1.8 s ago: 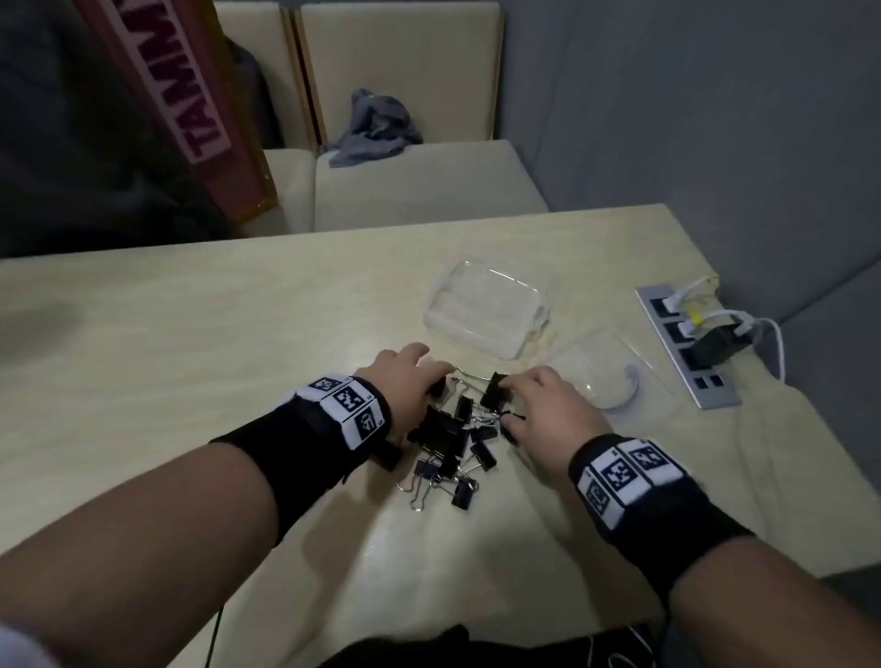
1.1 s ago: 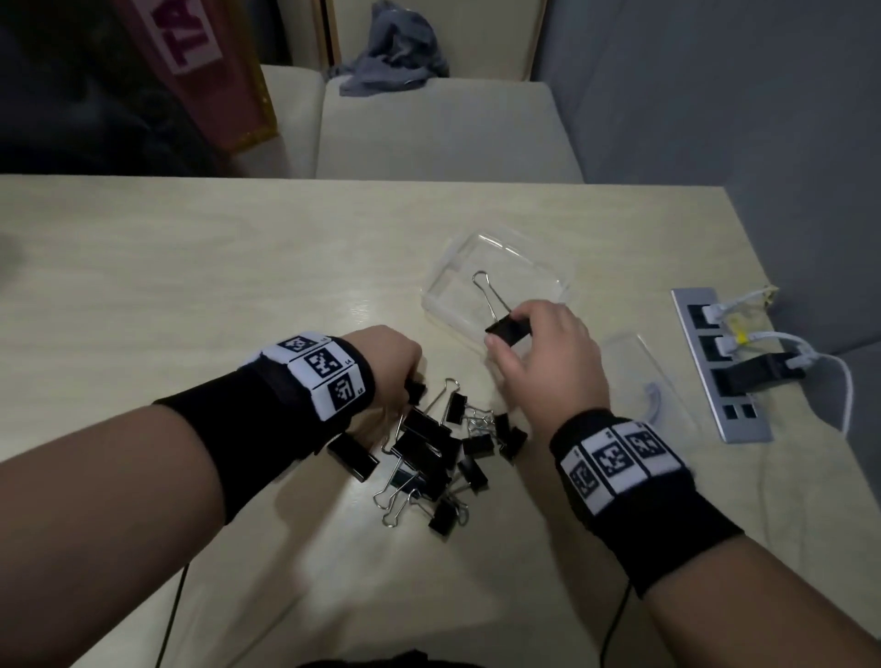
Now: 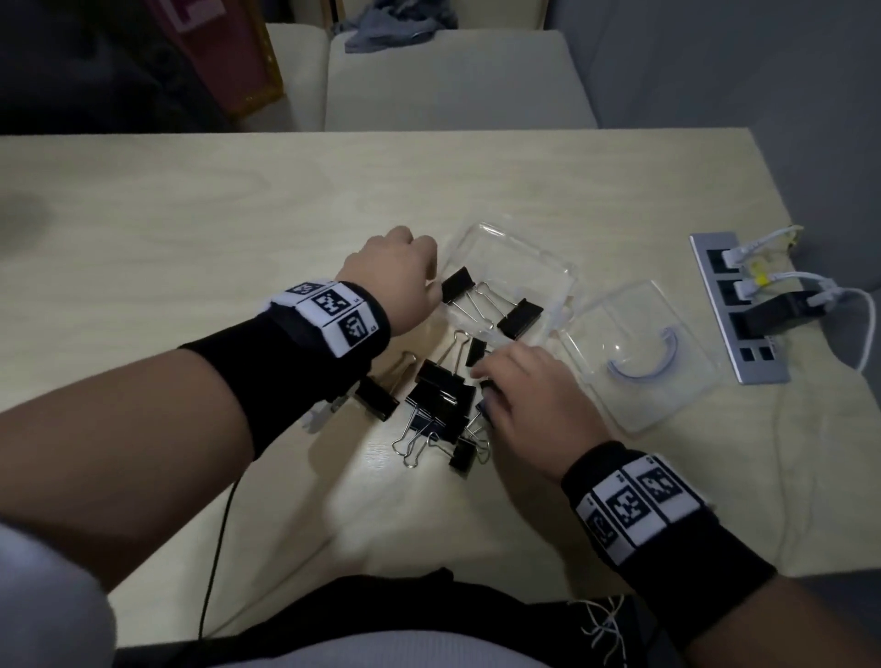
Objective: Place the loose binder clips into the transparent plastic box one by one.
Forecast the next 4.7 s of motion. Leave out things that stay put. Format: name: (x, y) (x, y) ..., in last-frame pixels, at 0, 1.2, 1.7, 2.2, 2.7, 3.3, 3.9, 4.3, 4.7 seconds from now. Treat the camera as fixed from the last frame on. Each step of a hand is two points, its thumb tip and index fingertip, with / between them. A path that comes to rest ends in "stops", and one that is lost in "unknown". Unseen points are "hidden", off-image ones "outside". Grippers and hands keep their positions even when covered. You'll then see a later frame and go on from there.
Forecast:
large black binder clip: (457, 287) (438, 307) stops
large black binder clip: (376, 398) (398, 308) (492, 303) (497, 317) (468, 318) (446, 304) hidden hidden hidden
large black binder clip: (440, 380) (483, 301) (511, 325) (519, 323) (492, 319) (484, 314) (484, 310) (494, 313) (492, 324)
left hand: (439, 281)/(428, 272) (401, 315)/(398, 289) (481, 297)/(493, 271) (500, 296)/(491, 275) (480, 295)/(460, 271) (468, 273)/(448, 276) (459, 293)/(452, 289) (490, 330)/(505, 286) (490, 296)/(488, 280)
right hand: (492, 390)/(472, 372) (483, 319)/(505, 282) (541, 319)/(539, 301) (534, 327)/(532, 310) (512, 338)/(534, 313) (511, 338)/(537, 328) (517, 359)/(527, 340) (532, 341)/(538, 320) (531, 345)/(537, 332)

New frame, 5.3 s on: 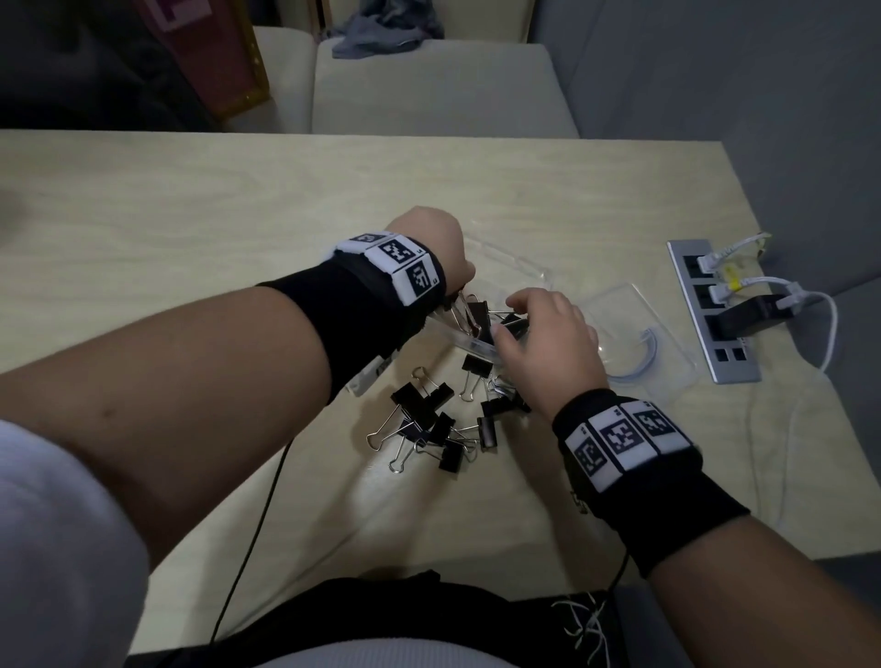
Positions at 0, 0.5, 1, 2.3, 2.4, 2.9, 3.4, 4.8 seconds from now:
large black binder clip: hidden (457, 306) (451, 319) (439, 314) stops
large black binder clip: (414, 406) (414, 406) (414, 406) (428, 427) (428, 421) (436, 384) (454, 246) (469, 314)
left hand: (458, 260)/(436, 270) (462, 268)/(441, 274) (452, 293)/(440, 295) (417, 418)/(430, 397) (420, 433)/(425, 402) (434, 407)/(430, 373) (459, 255)/(449, 224) (467, 325)/(486, 298)
right hand: (498, 322)/(510, 302) (497, 340)/(493, 311) (495, 340)/(484, 319) (519, 411)/(519, 372) (526, 408)/(527, 379) (521, 400)/(523, 372) (510, 399)/(515, 371) (519, 333)/(507, 290)

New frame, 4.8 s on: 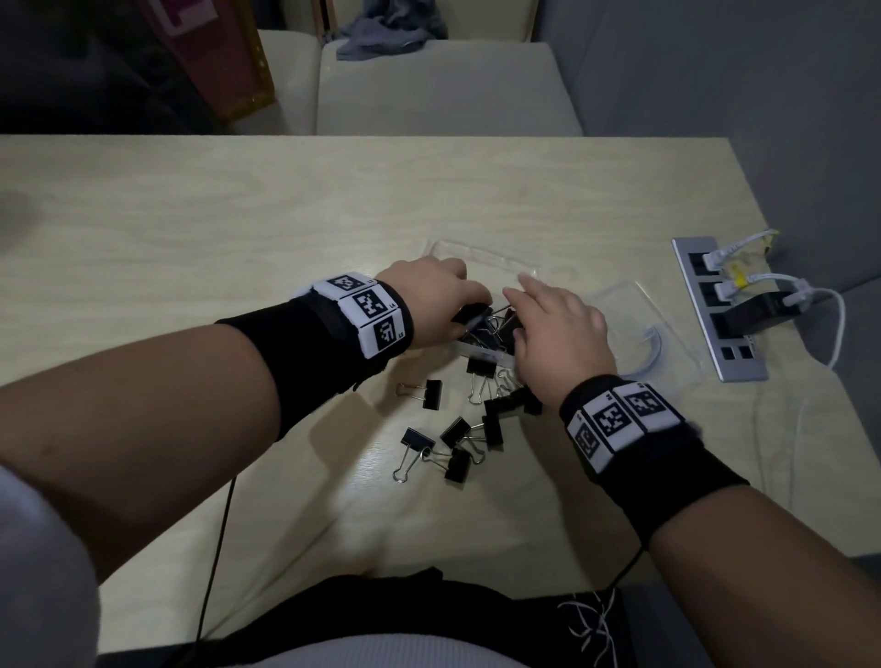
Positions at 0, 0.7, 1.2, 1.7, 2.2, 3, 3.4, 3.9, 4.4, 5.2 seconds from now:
transparent plastic box: (482, 295) (482, 295) (482, 295) (482, 295) (482, 295) (482, 295) (482, 295) (477, 309) (470, 325) (462, 332)
large black binder clip: (471, 313) (469, 317) (465, 351) stops
small black binder clip: (432, 394) (432, 394) (432, 394) (429, 403) (427, 402) (423, 405) (446, 372) (470, 259) (445, 280) hidden
small black binder clip: (480, 368) (480, 368) (480, 368) (480, 368) (480, 368) (480, 368) (480, 368) (480, 368) (478, 400) (488, 419)
small black binder clip: (500, 405) (500, 405) (500, 405) (514, 398) (520, 419) (515, 338) (512, 293) (484, 297) stops
small black binder clip: (530, 401) (530, 401) (530, 401) (526, 420) hidden hidden hidden (510, 303) stops
small black binder clip: (456, 432) (456, 432) (456, 432) (456, 432) (456, 432) (456, 432) (456, 432) (456, 432) (452, 431) (474, 422)
left hand: (469, 324)/(488, 296) (472, 312)/(463, 295) (459, 347)/(454, 336) (431, 397)/(448, 384) (429, 403)/(444, 385) (422, 413)/(423, 402) (455, 394)/(451, 372) (469, 263)/(476, 239) (447, 317)/(435, 300) (442, 310)/(448, 305)
right hand: (521, 331)/(509, 289) (526, 332)/(521, 316) (548, 373)/(539, 356) (516, 426)/(513, 375) (528, 417)/(527, 407) (524, 403)/(534, 405) (519, 289)/(532, 265) (499, 390)/(499, 363) (444, 441)/(447, 403) (471, 430)/(463, 417)

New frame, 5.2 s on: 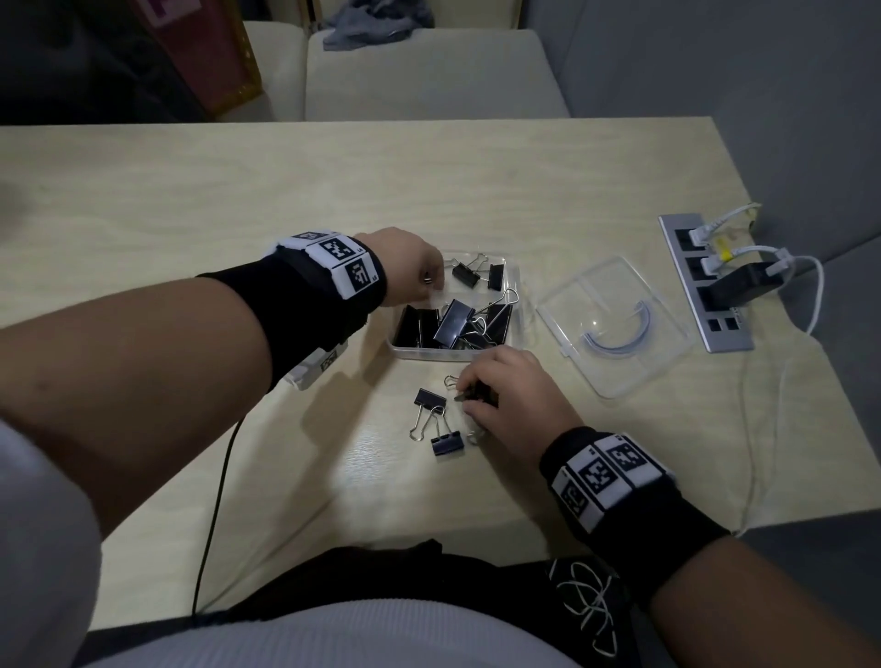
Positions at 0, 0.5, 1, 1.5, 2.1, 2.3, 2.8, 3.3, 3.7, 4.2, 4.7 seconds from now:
transparent plastic box: (456, 306) (456, 306) (456, 306) (456, 306) (456, 306) (456, 306) (455, 306) (459, 326) (462, 329) (465, 334) (467, 336)
small black binder clip: (482, 391) (485, 255) hidden hidden hidden hidden hidden hidden hidden hidden hidden
small black binder clip: (491, 415) (491, 415) (499, 400) (499, 386) (496, 273) (488, 263) hidden hidden hidden hidden hidden
small black binder clip: (468, 395) (466, 276) hidden hidden hidden hidden hidden hidden hidden hidden hidden
small black binder clip: (429, 401) (429, 401) hidden hidden (437, 330) (428, 257) (414, 262) hidden hidden hidden hidden
small black binder clip: (447, 443) (447, 443) (447, 443) (439, 436) (443, 401) (443, 401) (452, 409) (490, 330) (506, 307) (507, 312) hidden
left hand: (434, 288)/(440, 283) (421, 253)/(431, 244) (451, 435)/(457, 391) (424, 426)/(441, 399) (441, 340)/(445, 337) (434, 258)/(442, 251) (416, 319)/(411, 244) (414, 347)/(420, 264) (437, 333)/(446, 272) (454, 360)/(482, 326) (466, 351)/(464, 317)
right hand: (466, 404)/(457, 391) (478, 265)/(486, 229) (490, 405)/(510, 385) (488, 399)/(494, 382) (501, 274)/(523, 250) (493, 332)/(494, 333) (466, 408)/(451, 403) (474, 331)/(468, 321) (522, 317)/(514, 312) (528, 337)/(518, 328) (520, 338)/(517, 334)

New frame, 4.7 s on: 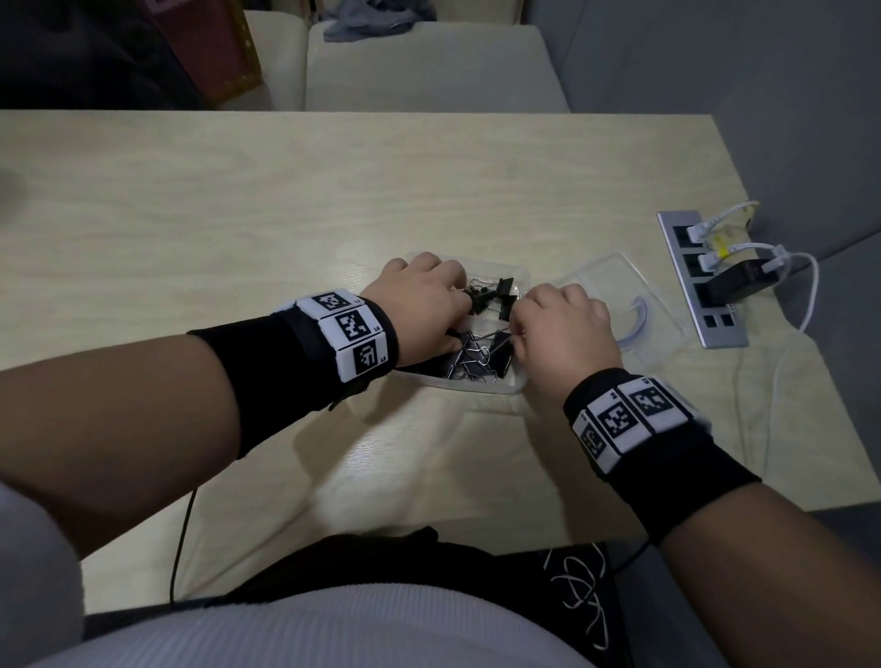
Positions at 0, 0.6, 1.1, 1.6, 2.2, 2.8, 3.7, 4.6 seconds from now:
large black binder clip: (472, 355) (474, 353) (469, 349) (481, 346) (456, 344) (466, 369) (468, 348) (489, 366)
left hand: (464, 342)/(463, 309) (460, 341)/(447, 313) (453, 339)/(439, 320) (448, 343)/(433, 326) (441, 320)/(428, 309) (476, 357)/(478, 330) (468, 364)/(447, 357) (452, 332)/(454, 266)
right hand: (518, 330)/(515, 326) (503, 342)/(510, 319) (495, 349)/(487, 337) (491, 324)/(492, 325) (495, 328)/(493, 334) (485, 316)/(491, 306) (481, 353)/(474, 339) (570, 318)/(577, 292)

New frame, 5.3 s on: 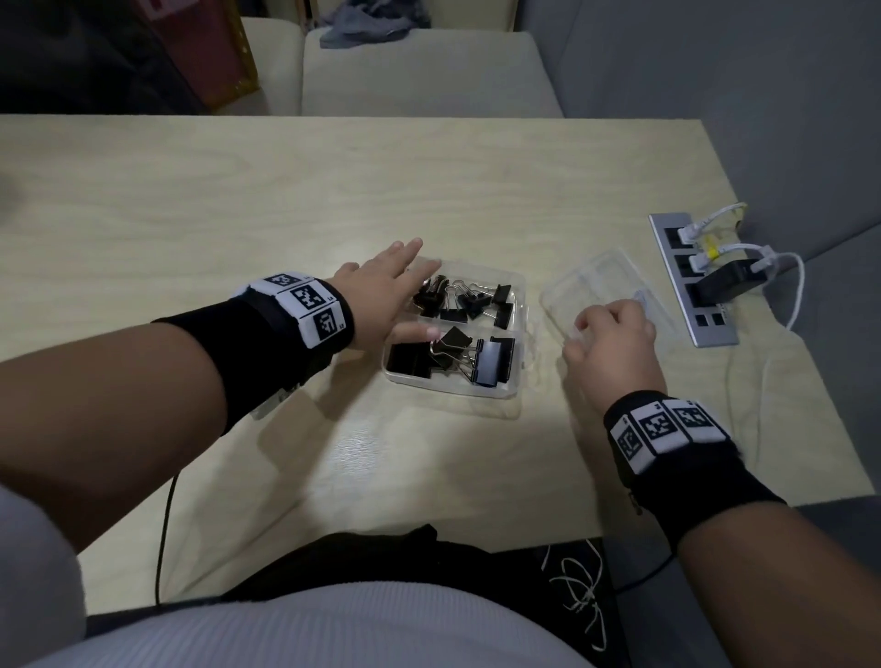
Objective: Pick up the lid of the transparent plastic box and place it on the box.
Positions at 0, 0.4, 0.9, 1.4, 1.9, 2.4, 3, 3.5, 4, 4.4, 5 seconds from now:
transparent box lid with handle: (606, 303) (492, 258) (465, 319) (465, 320) (469, 307) (500, 235) (483, 301) (541, 249) (457, 315) (453, 320) (455, 324)
left hand: (439, 331)/(436, 256) (408, 245)/(405, 227) (418, 289)/(410, 249) (413, 279)/(421, 256) (404, 247)/(420, 238) (438, 201)/(424, 157) (432, 245)/(425, 235) (403, 220)/(410, 218) (384, 312)/(393, 278) (374, 281)/(390, 273) (406, 300)/(392, 281)
right hand: (580, 342)/(579, 328) (514, 340)/(509, 325) (476, 386)/(465, 378) (474, 382)/(464, 378) (472, 360)/(465, 349) (596, 239)/(578, 231) (553, 297)/(545, 300) (615, 277)/(601, 272) (538, 316)/(525, 315) (525, 325)/(532, 310) (526, 330)/(539, 320)

